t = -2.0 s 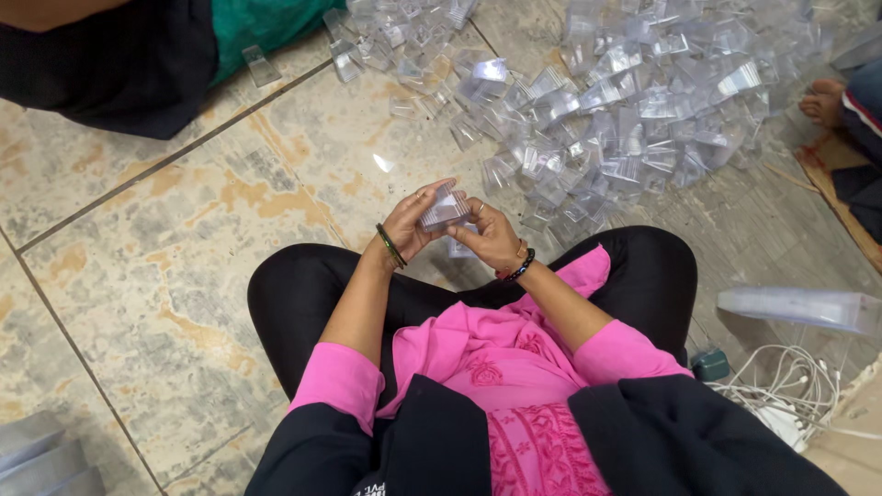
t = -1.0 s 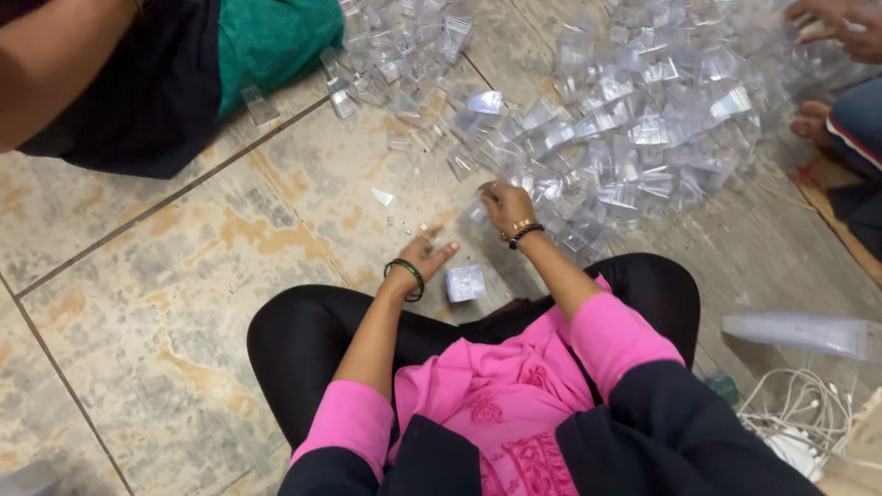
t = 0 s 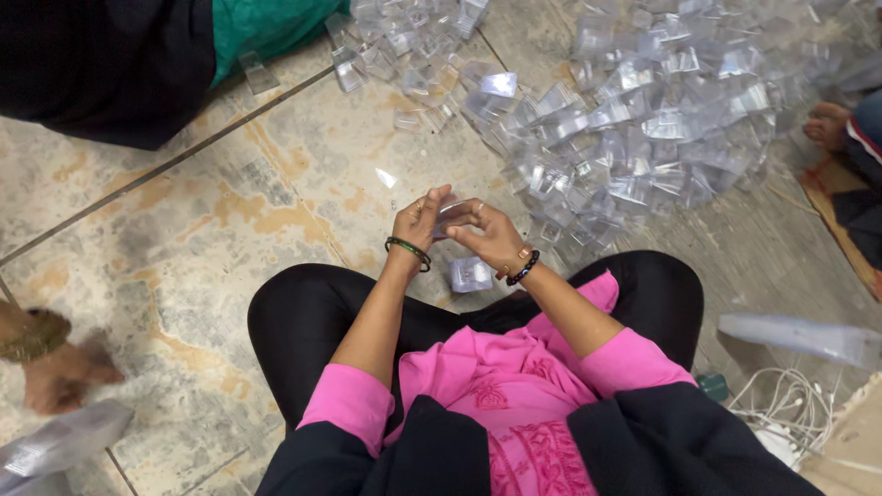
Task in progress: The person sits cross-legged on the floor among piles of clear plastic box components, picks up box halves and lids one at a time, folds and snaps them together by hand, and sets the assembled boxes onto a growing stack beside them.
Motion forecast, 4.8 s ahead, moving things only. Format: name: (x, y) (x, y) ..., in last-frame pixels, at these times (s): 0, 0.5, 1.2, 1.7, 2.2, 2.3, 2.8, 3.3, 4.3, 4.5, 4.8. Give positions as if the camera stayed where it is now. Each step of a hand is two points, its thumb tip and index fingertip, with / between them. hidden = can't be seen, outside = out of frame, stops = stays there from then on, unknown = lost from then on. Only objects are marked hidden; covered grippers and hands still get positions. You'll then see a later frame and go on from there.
stack of clear plastic box pieces: (446, 219) (476, 259) (480, 309) (525, 258) (505, 257) (511, 243) (497, 229) (477, 288) hidden hidden hidden
left hand: (434, 189)/(450, 186) (444, 217)/(465, 199) (462, 282)/(437, 197) (428, 272)/(410, 206) (471, 226)/(462, 212) (442, 199)/(465, 207) (444, 239)/(434, 200) (430, 254)/(476, 272) unknown
right hand: (448, 232)/(448, 216) (469, 258)/(472, 238) (478, 291)/(468, 245) (498, 238)/(493, 227) (500, 209)/(493, 201) (512, 204)/(500, 197) (502, 231)/(500, 202) (493, 271)/(485, 266) (439, 112)/(451, 57) (440, 141)/(445, 96) (477, 181)/(469, 152)

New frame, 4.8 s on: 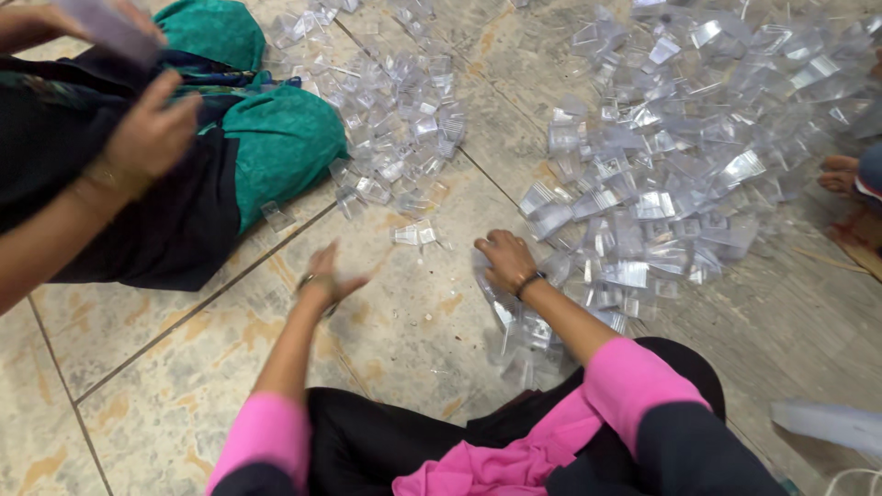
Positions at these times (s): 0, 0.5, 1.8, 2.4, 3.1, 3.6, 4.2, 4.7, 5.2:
stack of clear plastic box pieces: hidden hidden (454, 355) (482, 355) (456, 342) (492, 366) (480, 337) (482, 345) (487, 351)
left hand: (369, 285)/(331, 237) (518, 269)/(495, 251) (444, 325)/(460, 325) (490, 354)/(479, 308) (465, 326)/(455, 297) (499, 366)/(492, 328) (441, 312)/(475, 317) (473, 363)/(475, 326) (485, 352)/(482, 330)
right hand: (487, 270)/(476, 244) (548, 337)/(536, 303) (503, 318)/(490, 296) (481, 339)/(483, 329) (515, 277)/(531, 253) (476, 303)/(463, 301) (505, 344)/(507, 325) (514, 355)/(506, 326) (505, 350)/(501, 336)

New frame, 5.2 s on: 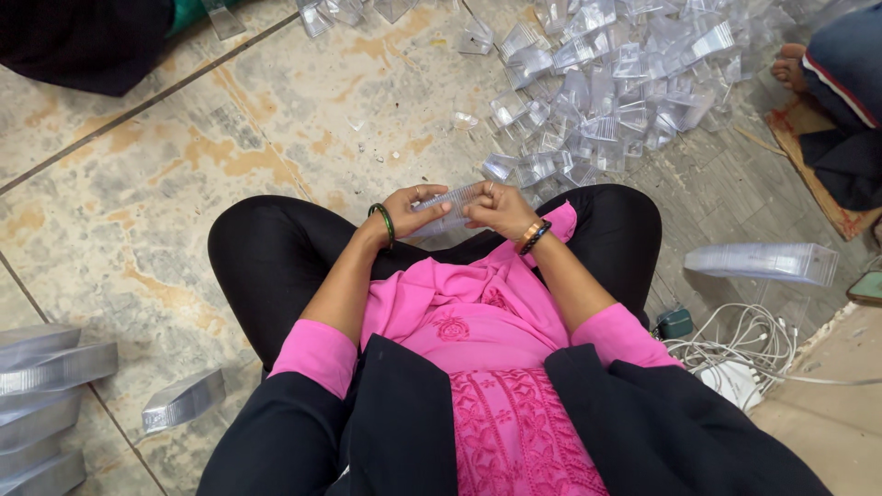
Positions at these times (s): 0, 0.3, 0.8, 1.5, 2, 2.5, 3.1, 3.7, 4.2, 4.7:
stack of clear plastic box pieces: (448, 209) (443, 216) (441, 206) (392, 189) (414, 203) (417, 206) (417, 207) (418, 218) (397, 212) (408, 218)
small clear plastic box: hidden hidden hidden (460, 161) (453, 143) stops
left hand: (447, 207)/(444, 193) (452, 203)/(441, 194) (450, 196)/(440, 196) (406, 163)/(399, 161) (423, 193)/(415, 171) (421, 186)/(421, 179) (425, 191)/(419, 200) (432, 215)/(411, 196) (398, 175)/(413, 183) (421, 191)/(433, 195)
right hand: (465, 208)/(463, 197) (460, 209)/(458, 200) (465, 189)/(466, 179) (454, 167)/(454, 151) (438, 186)/(432, 174) (446, 197)/(443, 189) (454, 192)/(454, 183) (495, 167)/(495, 163) (465, 187)/(464, 180) (456, 190)/(458, 186)

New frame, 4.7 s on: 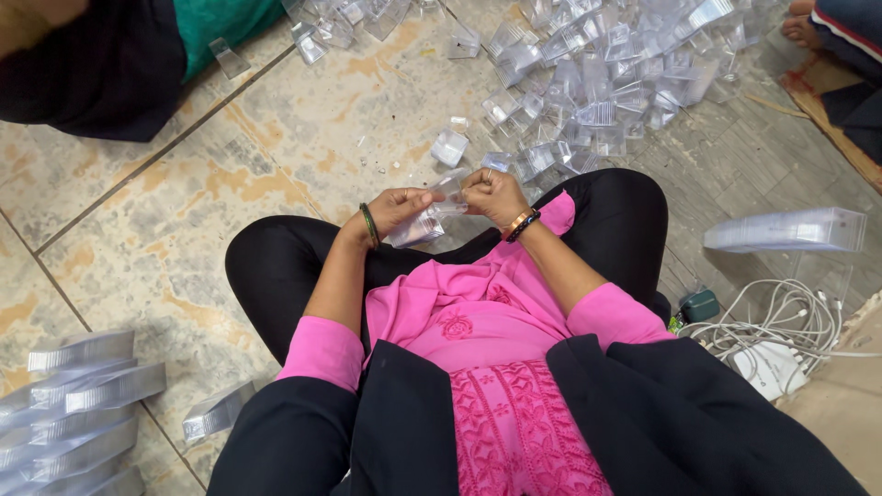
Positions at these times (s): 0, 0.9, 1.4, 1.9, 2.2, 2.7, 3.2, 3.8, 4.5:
stack of clear plastic box pieces: (418, 225) (411, 220) (409, 221) (406, 215) (400, 220) (402, 220) (399, 218) (418, 209) (376, 162)
left hand: (427, 196)/(441, 199) (413, 196)/(429, 199) (413, 196)/(431, 197) (409, 189)/(428, 192) (424, 210)/(416, 206) (430, 225)/(415, 210) (433, 216)/(416, 206) (446, 188)/(437, 194) (352, 150)/(375, 144)
right hand: (462, 192)/(464, 188) (463, 195)/(463, 186) (464, 192)/(467, 187) (468, 171)/(474, 170) (442, 196)/(449, 193) (447, 205)/(456, 200) (476, 182)/(485, 178) (479, 163)/(476, 163) (445, 236)/(455, 208)

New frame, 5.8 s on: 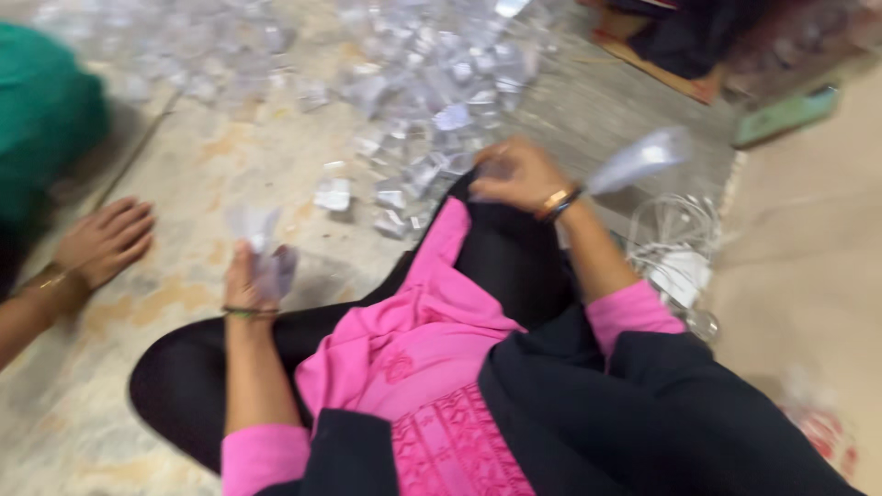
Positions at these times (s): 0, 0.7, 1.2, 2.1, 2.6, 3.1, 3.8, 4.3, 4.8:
stack of clear plastic box pieces: (267, 255) (262, 258) (349, 261) (352, 241) (355, 245) (359, 251) (371, 230) (412, 223) (458, 215)
left hand: (238, 240)/(258, 228) (229, 236)/(251, 225) (342, 234)/(351, 233) (336, 239)/(350, 230) (361, 255)/(349, 226) (365, 248)/(355, 228) (361, 240)/(359, 238) (473, 150)/(458, 118) (666, 137)/(647, 114)
right hand: (484, 192)/(486, 168) (659, 133)/(680, 141) (374, 216)/(370, 203) (373, 258)/(364, 234) (381, 238)/(373, 231) (381, 243)/(374, 240) (393, 222)/(389, 215) (375, 218)/(365, 206) (368, 230)/(358, 220)

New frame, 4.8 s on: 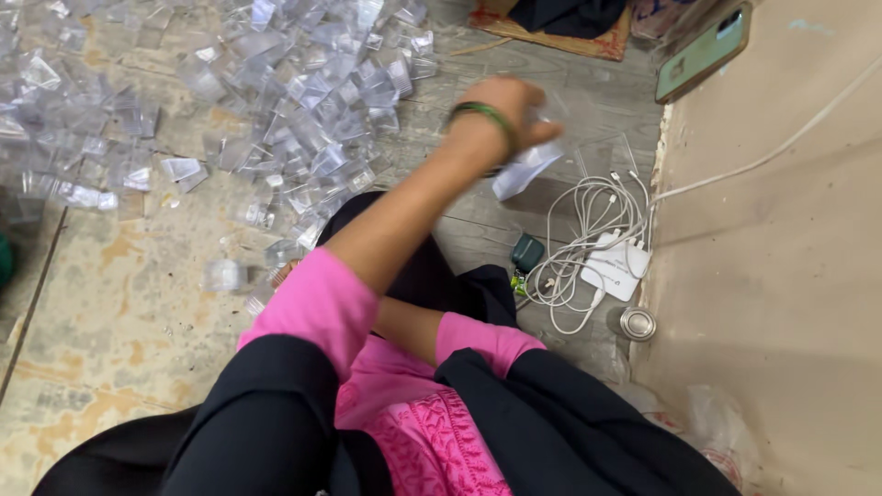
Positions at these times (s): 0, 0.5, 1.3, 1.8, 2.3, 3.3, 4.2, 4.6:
stack of clear plastic box pieces: (367, 258) (410, 241) (328, 278) (303, 313) (234, 316) (260, 302) (318, 304) (313, 304)
small clear plastic box: (226, 276) (226, 276) (226, 276) (226, 276) (226, 276) (226, 276) (226, 276) (240, 263)
left hand: (553, 127)/(532, 104) (388, 195)/(384, 180) (326, 281)/(328, 253) (291, 313)/(293, 285) (216, 312)/(218, 302) (235, 295)/(240, 281) (261, 288)/(262, 285) (253, 288)/(258, 284)
right hand: (286, 292)/(275, 283) (423, 200)/(412, 181) (549, 142)/(562, 136) (348, 261)/(340, 251) (315, 297)/(297, 294) (310, 299)/(302, 293) (325, 313)/(316, 309) (279, 260)/(264, 247)

